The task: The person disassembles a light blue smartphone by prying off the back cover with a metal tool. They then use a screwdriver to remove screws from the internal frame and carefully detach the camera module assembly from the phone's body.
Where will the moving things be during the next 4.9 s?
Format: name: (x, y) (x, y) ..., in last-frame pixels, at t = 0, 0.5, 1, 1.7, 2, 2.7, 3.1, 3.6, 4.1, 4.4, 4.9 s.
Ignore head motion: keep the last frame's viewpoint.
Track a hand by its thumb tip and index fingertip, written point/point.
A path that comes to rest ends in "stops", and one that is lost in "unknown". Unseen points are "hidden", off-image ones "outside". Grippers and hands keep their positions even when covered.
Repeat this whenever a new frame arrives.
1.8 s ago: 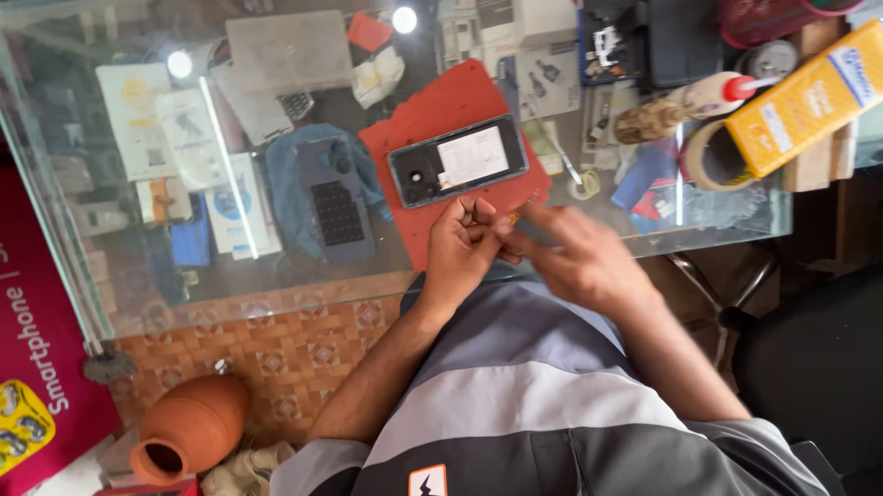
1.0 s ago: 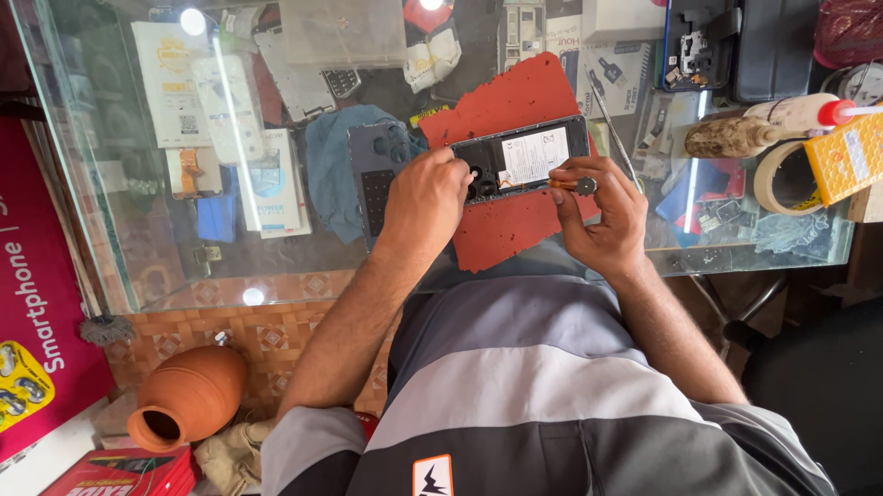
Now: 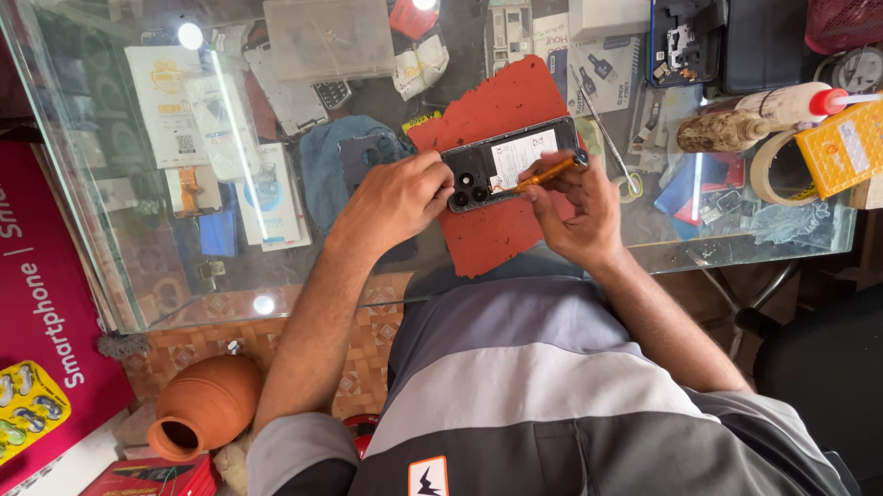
orange precision screwdriver: (550, 172) (490, 167) (499, 173) (507, 172) (517, 175) (500, 186) (472, 203) (468, 215) (449, 219) (444, 219) (463, 201)
left hand: (449, 192)/(439, 185) (449, 190)/(439, 187) (377, 199)/(373, 199) (452, 195)/(447, 193) (445, 200)/(449, 195) (443, 196)/(454, 177) (440, 221)/(424, 167) (461, 217)/(424, 161) (452, 210)/(419, 162) (450, 209)/(421, 162) (457, 216)/(418, 161)
right hand: (530, 189)/(549, 158) (480, 187)/(513, 155) (489, 191)/(524, 159) (498, 186)/(532, 161) (507, 189)/(547, 161) (491, 200)/(528, 173) (471, 214)/(488, 199) (466, 232)/(470, 221) (466, 234)/(449, 236) (464, 233)/(451, 229) (455, 216)/(456, 200)

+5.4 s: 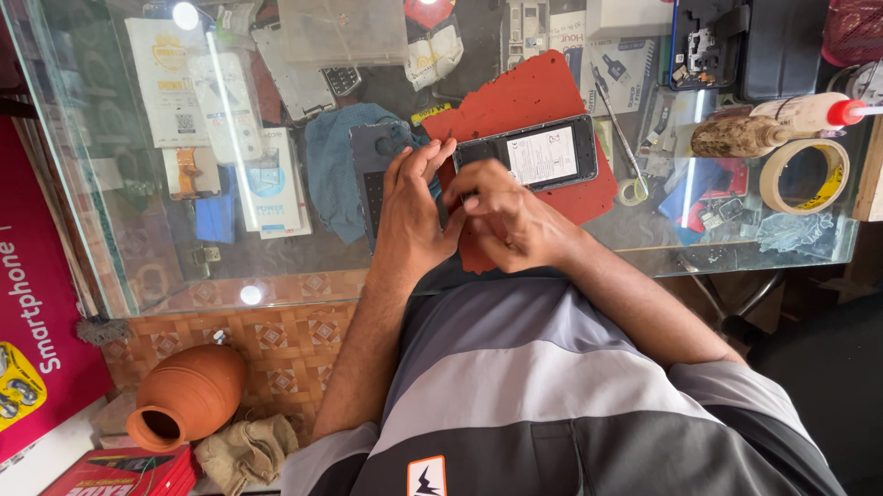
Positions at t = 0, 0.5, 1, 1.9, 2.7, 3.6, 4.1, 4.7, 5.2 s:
orange precision screwdriver: (468, 201) (472, 194) (536, 161) (511, 166) (553, 139) (547, 139) stops
left hand: (463, 204)/(435, 147) (469, 203)/(434, 145) (469, 207)/(458, 196) (408, 190)/(401, 186) (465, 189)/(462, 188) (464, 189)/(459, 183) (474, 190)/(457, 190) (476, 190)/(461, 192) (458, 175)/(446, 178)
right hand: (476, 212)/(475, 198) (479, 205)/(480, 186) (529, 173)/(570, 139) (506, 178)/(546, 141) (539, 154)/(593, 114) (535, 153)/(588, 110) stops

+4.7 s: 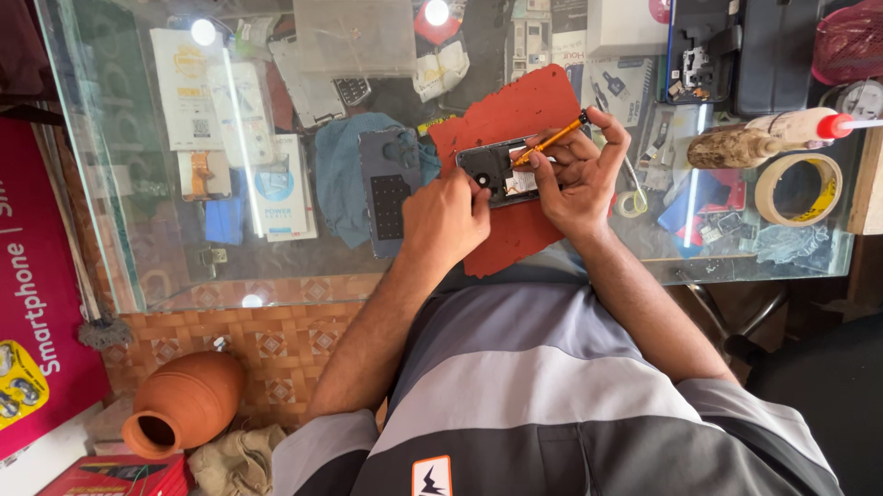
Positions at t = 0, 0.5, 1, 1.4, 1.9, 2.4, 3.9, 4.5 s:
orange precision screwdriver: (549, 141) (549, 141) (549, 145) (550, 145) (517, 156) (461, 157) (464, 162) (484, 147)
left hand: (481, 192)/(467, 193) (464, 177)/(453, 179) (470, 192)/(463, 190) (472, 198)/(462, 188) (482, 213)/(447, 156) (477, 220)/(428, 152) (486, 216)/(432, 141) (483, 214)/(438, 145)
right hand: (537, 155)/(590, 112) (538, 155)/(591, 111) (537, 158)/(587, 115) (538, 161)/(588, 118) (505, 173)/(548, 140) (469, 172)/(477, 151) (467, 173)/(470, 150) (491, 157)/(504, 132)

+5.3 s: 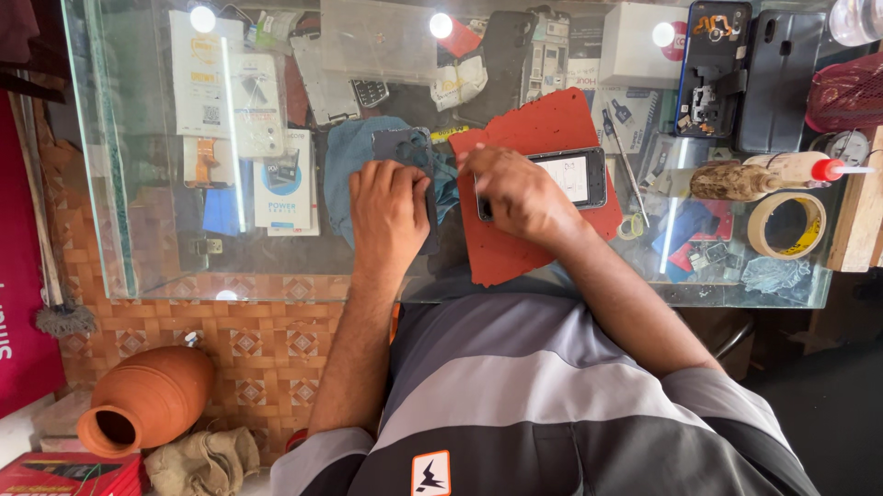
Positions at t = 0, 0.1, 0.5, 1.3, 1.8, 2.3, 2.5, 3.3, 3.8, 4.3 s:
orange precision screwdriver: (476, 168) (473, 171) (484, 159) (481, 156) (494, 145) (583, 138) (656, 158) (666, 187) (657, 191) (641, 205)
left hand: (427, 180)/(421, 179) (429, 184)/(421, 174) (496, 229)/(444, 140) (499, 223)/(445, 141) (501, 226)/(448, 141) (483, 172)/(476, 166) (482, 169)/(470, 162) (413, 194)/(413, 178) (546, 226)/(549, 171) (554, 217)/(574, 187)
right hand: (486, 178)/(489, 171) (473, 181)/(471, 175) (471, 167)/(487, 147) (486, 163)/(493, 142) (486, 157)/(506, 130) (567, 151)/(620, 118) (629, 165)/(697, 146) (647, 195)/(712, 181) (636, 199)/(700, 192) (621, 212)/(676, 206)

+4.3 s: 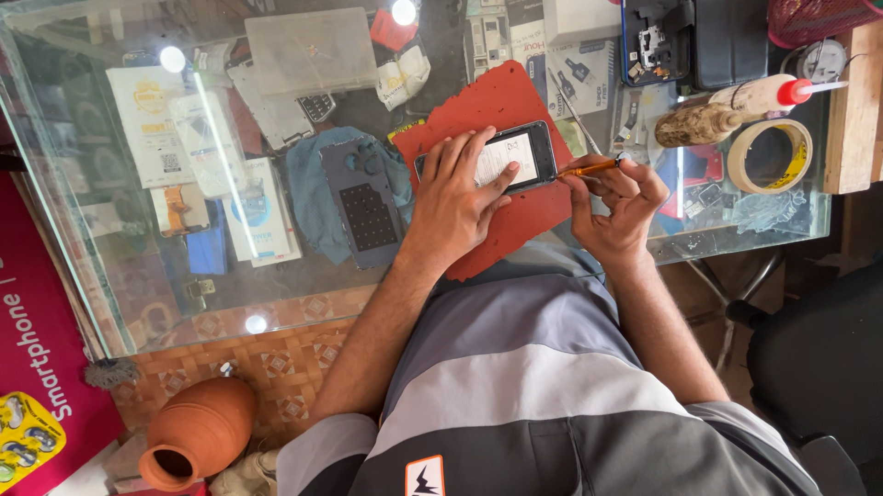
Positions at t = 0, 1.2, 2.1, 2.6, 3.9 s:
orange precision screwdriver: (590, 169) (561, 174) (555, 151) (550, 165) (573, 156)
left hand: (507, 200)/(519, 165) (511, 193)/(514, 164) (496, 192)/(530, 159) (500, 194)/(525, 167) (386, 172)/(381, 169)
right hand: (576, 180)/(621, 165) (538, 183)/(571, 166) (537, 164)/(561, 138) (542, 175)/(565, 153) (563, 170)/(600, 142)

